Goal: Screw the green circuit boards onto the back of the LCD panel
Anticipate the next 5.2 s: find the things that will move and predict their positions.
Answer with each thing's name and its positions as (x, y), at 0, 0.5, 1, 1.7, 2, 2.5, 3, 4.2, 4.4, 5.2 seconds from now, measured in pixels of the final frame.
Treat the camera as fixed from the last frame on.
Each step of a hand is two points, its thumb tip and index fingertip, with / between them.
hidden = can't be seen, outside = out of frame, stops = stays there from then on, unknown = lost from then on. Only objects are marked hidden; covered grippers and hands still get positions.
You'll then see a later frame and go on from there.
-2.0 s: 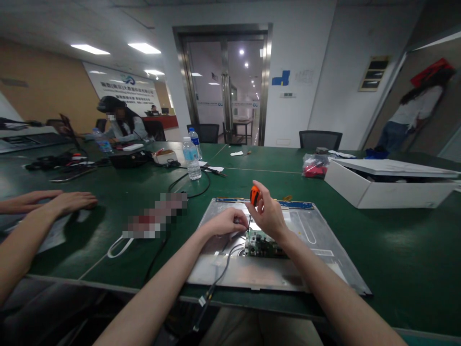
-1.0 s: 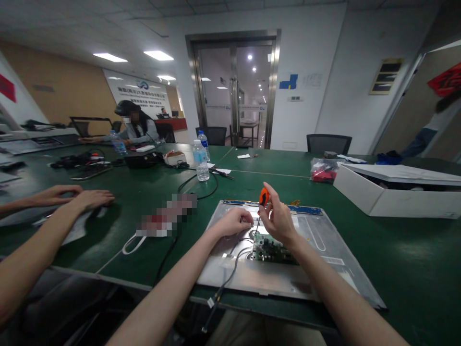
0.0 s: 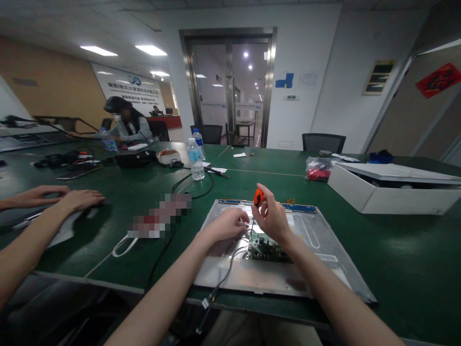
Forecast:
left hand: (244, 230)/(250, 228) (247, 240)/(256, 238) (249, 239)/(255, 238) stops

